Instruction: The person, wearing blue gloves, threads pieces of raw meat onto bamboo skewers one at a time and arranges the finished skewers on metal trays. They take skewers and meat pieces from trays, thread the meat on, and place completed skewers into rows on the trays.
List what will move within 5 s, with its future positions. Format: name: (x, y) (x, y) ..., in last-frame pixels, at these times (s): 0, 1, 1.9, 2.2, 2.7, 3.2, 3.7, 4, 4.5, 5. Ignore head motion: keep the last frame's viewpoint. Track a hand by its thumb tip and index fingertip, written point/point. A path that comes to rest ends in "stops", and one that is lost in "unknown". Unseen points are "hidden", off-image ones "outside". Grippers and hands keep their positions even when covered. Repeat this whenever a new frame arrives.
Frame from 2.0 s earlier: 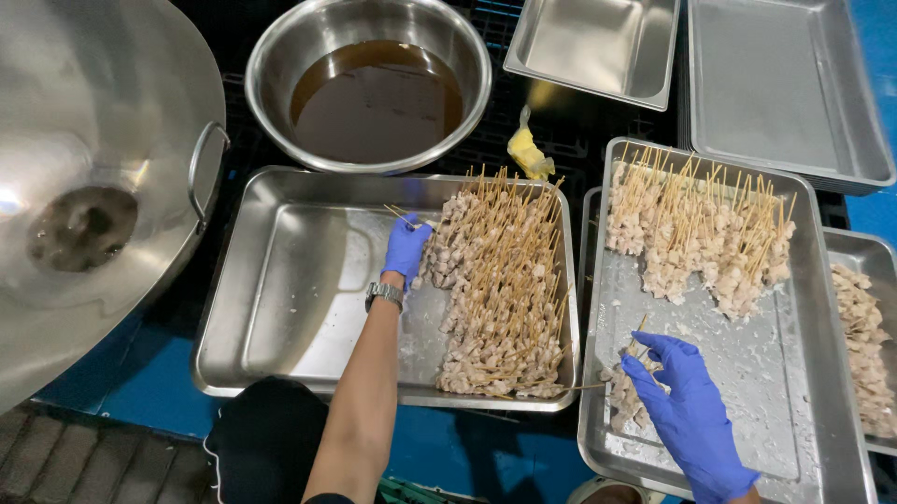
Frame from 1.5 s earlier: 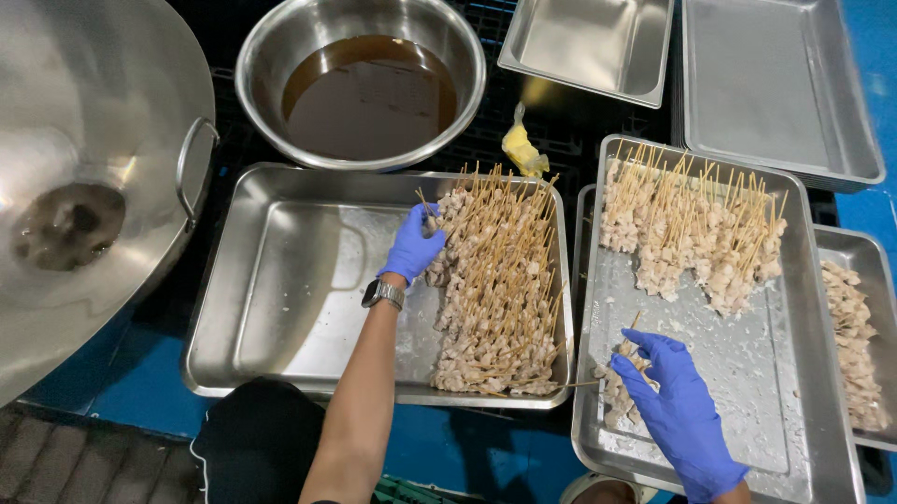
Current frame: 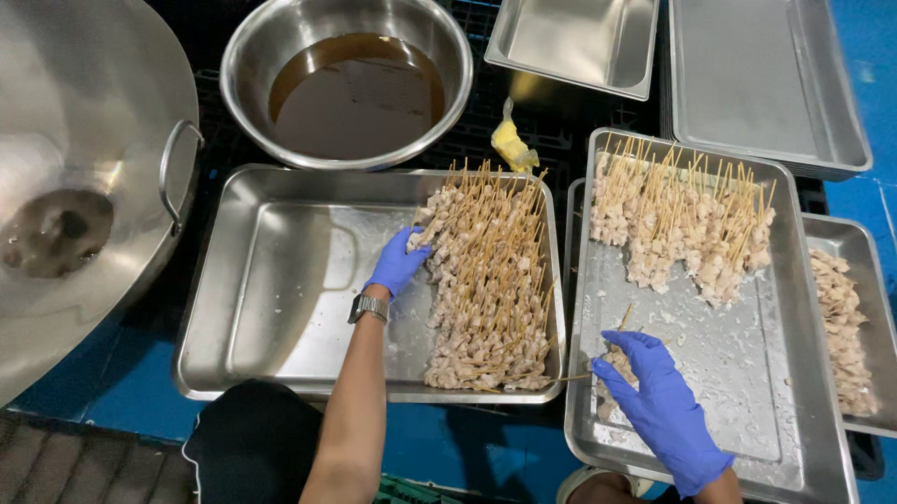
left hand: (428, 252)/(422, 232) (434, 247)/(437, 216) (424, 252)/(422, 236) (430, 247)/(417, 220) (430, 250)/(413, 223) (438, 245)/(423, 224) (430, 235)/(427, 221) (429, 238)/(427, 220) (448, 228)/(430, 215) (432, 232)/(435, 222)
right hand: (599, 369)/(610, 337) (593, 376)/(604, 341) (589, 382)/(599, 347) stops

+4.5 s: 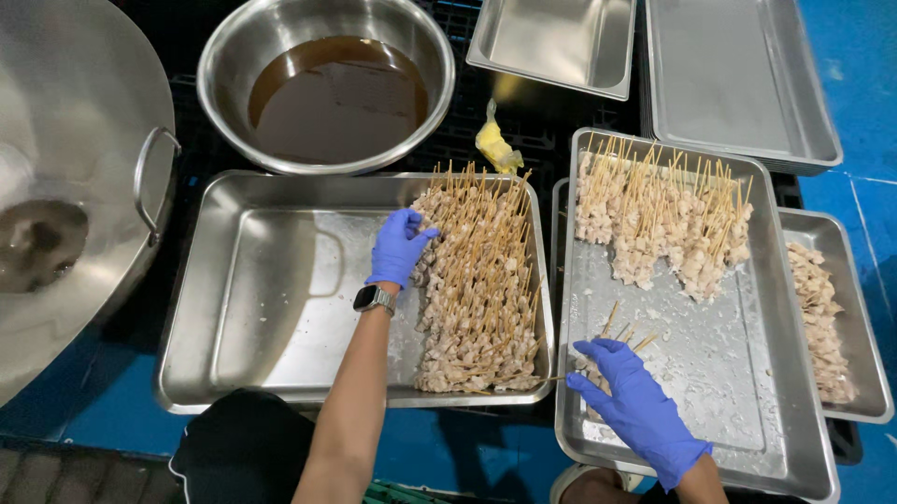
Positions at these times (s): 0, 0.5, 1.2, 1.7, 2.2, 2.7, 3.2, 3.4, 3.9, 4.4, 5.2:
bunch of pale meat skewers: (591, 372) (591, 372) (591, 372) (591, 372) (600, 383) (622, 349) (597, 343) (568, 345) (557, 331) (555, 327) (552, 337)
left hand: (436, 231)/(418, 219) (421, 235)/(424, 226) (408, 231)/(396, 207) (410, 227)/(405, 205) (398, 221)/(391, 206) (495, 229)/(491, 204) (584, 373)/(585, 334) (574, 367)/(571, 342) (556, 346)/(549, 339) (550, 340)/(546, 331) (560, 353)/(562, 329)
right hand: (574, 383)/(581, 348) (575, 382)/(582, 346) (578, 383)/(586, 350) (592, 374)/(597, 344) (610, 362)/(650, 365) (620, 357)/(623, 344) (609, 373)/(619, 338) (578, 375)/(600, 341) (574, 354)/(579, 323) (572, 353)/(572, 336) (558, 370)/(564, 351)

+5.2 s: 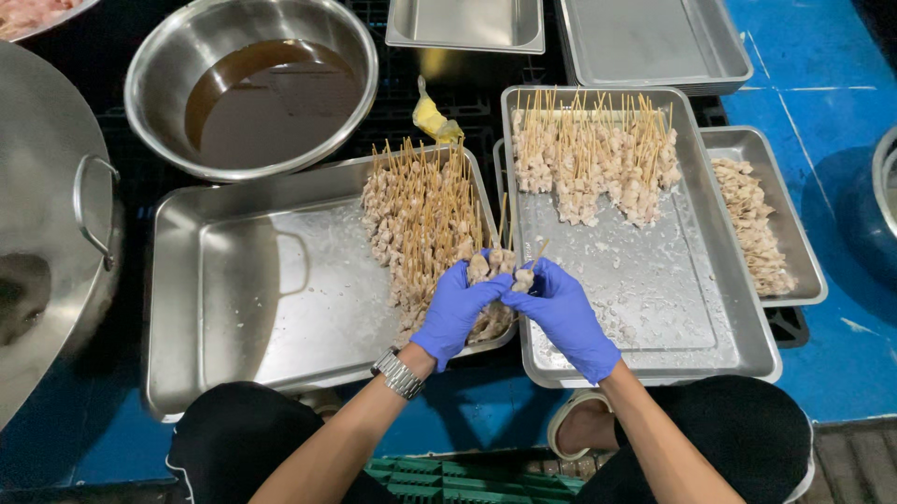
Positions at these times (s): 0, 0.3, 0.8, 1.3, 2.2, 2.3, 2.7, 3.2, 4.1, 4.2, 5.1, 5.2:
bunch of pale meat skewers: (499, 269) (492, 270) (513, 278) (516, 276) (514, 271) (514, 268) (517, 271) (515, 272) (528, 276) (527, 276) (516, 280) (502, 291)
left hand: (504, 278)/(505, 259) (494, 277)/(496, 263) (507, 288)/(512, 265) (497, 277)/(505, 266) (498, 279)/(495, 252) (492, 273)/(490, 250) (493, 273)/(492, 251) (489, 267)/(494, 251) (513, 298)/(505, 279) (515, 299)/(504, 277) (485, 270)/(497, 266) (488, 272)/(498, 270)
right hand: (507, 294)/(511, 278) (529, 270)/(522, 270) (522, 272)/(519, 271) (518, 281)/(512, 272) (516, 281)/(511, 263) (510, 287)/(507, 268) (519, 283)/(513, 279) (522, 277)/(515, 274) (518, 286)/(520, 263) (519, 284)/(520, 261) (516, 282)/(514, 270) (507, 288)/(502, 276)

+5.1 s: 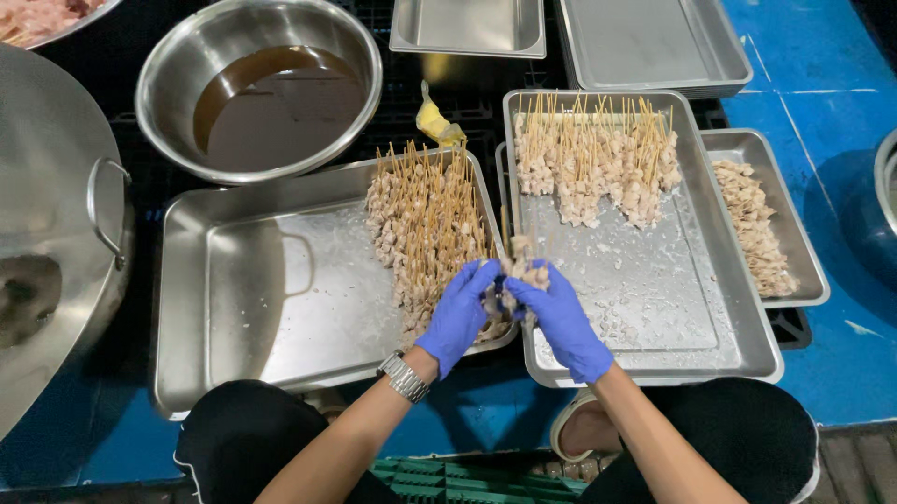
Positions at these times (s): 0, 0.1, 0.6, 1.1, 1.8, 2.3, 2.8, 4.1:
bunch of pale meat skewers: (519, 279) (505, 290) (502, 292) (504, 294) (407, 230) (355, 184) (361, 196) (369, 194)
left hand: (488, 269)/(500, 266) (491, 272)/(501, 269) (483, 268)/(487, 260) (487, 266)/(506, 264) (431, 223)/(420, 214) (368, 172)/(351, 175) (362, 197)/(341, 188) (369, 211)/(355, 195)
right hand: (519, 281)/(517, 270) (510, 287)/(505, 276) (506, 298)/(513, 272) (517, 285)/(530, 244) (527, 279)/(532, 242) (530, 272)/(530, 245) (540, 278)/(533, 252) (526, 286)/(524, 257)

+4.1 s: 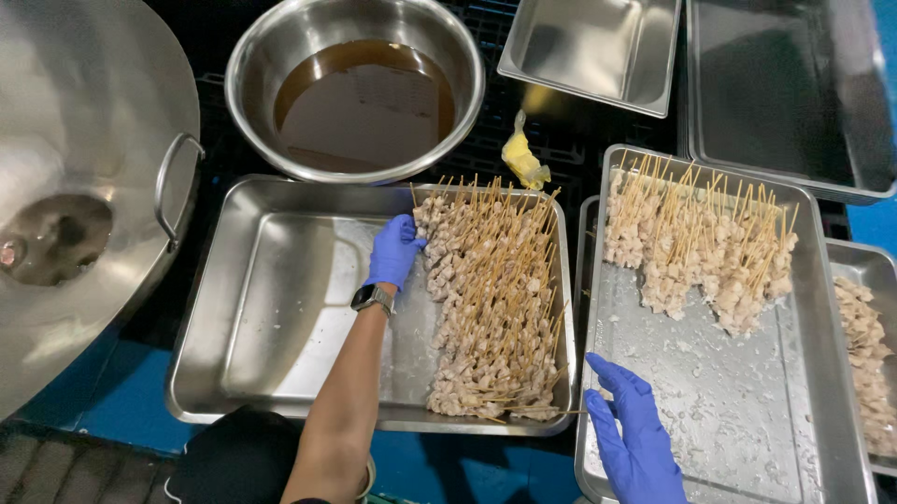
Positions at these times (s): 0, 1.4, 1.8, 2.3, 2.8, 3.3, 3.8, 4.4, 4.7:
bunch of pale meat skewers: (666, 288) (674, 285) (700, 292) (667, 388) (606, 372) (600, 363) (596, 356) (591, 368) (596, 370)
left hand: (424, 241)/(414, 220) (466, 365)/(462, 325) (457, 342)/(453, 303) (597, 386)/(600, 366) (607, 389)/(613, 365) (593, 380)/(599, 360) stops
right hand: (590, 397)/(593, 359) (641, 276)/(715, 277) (681, 278)/(693, 279) (691, 387)/(670, 360) (635, 400)/(627, 379) (610, 391)/(606, 364) (608, 373)/(610, 352) (620, 367)/(609, 346) (632, 359)/(613, 360)

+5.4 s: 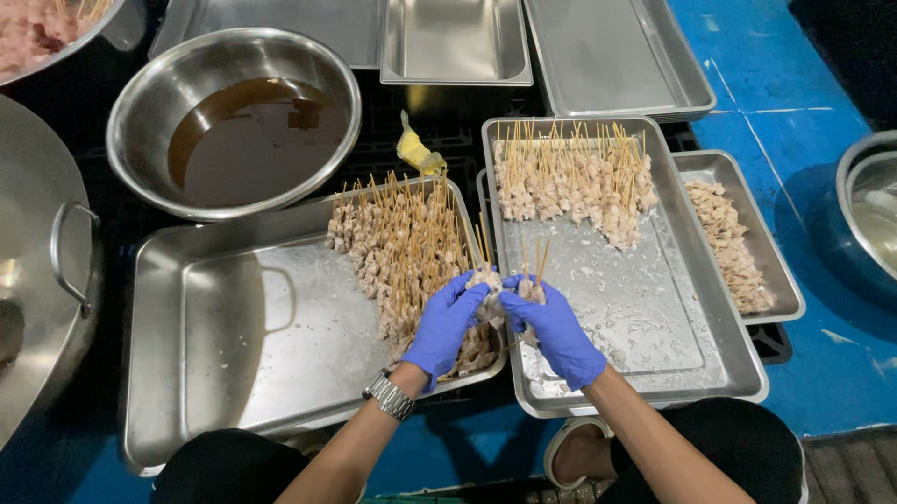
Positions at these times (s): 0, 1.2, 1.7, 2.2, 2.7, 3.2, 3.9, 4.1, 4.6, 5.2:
bunch of pale meat skewers: (505, 294) (509, 291) (508, 292) (500, 294) (499, 300) (496, 314) (443, 297) (349, 243) (345, 225) (341, 234)
left hand: (481, 291)/(485, 277) (496, 309)/(494, 293) (480, 287)/(480, 283) (495, 302)/(495, 287) (482, 289)/(486, 283) (480, 295)/(491, 292) (439, 268)/(451, 266) (370, 244)/(350, 236) (358, 233)/(329, 219) (342, 262)/(319, 234)
right hand: (507, 293)/(504, 291) (510, 296)/(509, 287) (520, 288)/(511, 291) (503, 303)/(500, 294) (516, 286)/(507, 288) (513, 298)/(505, 269) (488, 319)/(496, 265) (496, 312)/(499, 268) (504, 300)/(504, 264) (499, 302)/(499, 266)

